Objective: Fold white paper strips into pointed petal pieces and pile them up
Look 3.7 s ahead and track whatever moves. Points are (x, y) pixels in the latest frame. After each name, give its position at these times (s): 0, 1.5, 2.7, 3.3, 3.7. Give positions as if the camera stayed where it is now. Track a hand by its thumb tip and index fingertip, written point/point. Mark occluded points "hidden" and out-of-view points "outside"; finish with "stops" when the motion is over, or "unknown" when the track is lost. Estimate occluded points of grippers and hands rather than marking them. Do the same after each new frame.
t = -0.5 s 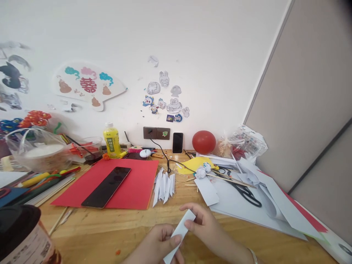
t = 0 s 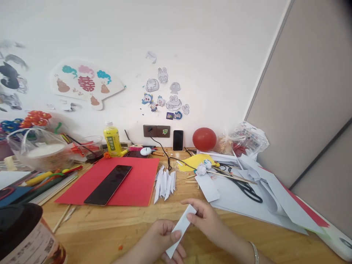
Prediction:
white paper strip: (181, 231) (185, 239) (190, 207) (179, 216) (175, 210)
left hand: (184, 229)/(178, 240) (188, 235)/(182, 255) (172, 207)/(173, 216) (169, 204)/(166, 218) (178, 219)/(180, 219)
right hand: (186, 217)/(181, 204) (184, 231)/(177, 225) (198, 191)/(192, 193) (189, 221)/(182, 213) (184, 222)/(174, 207)

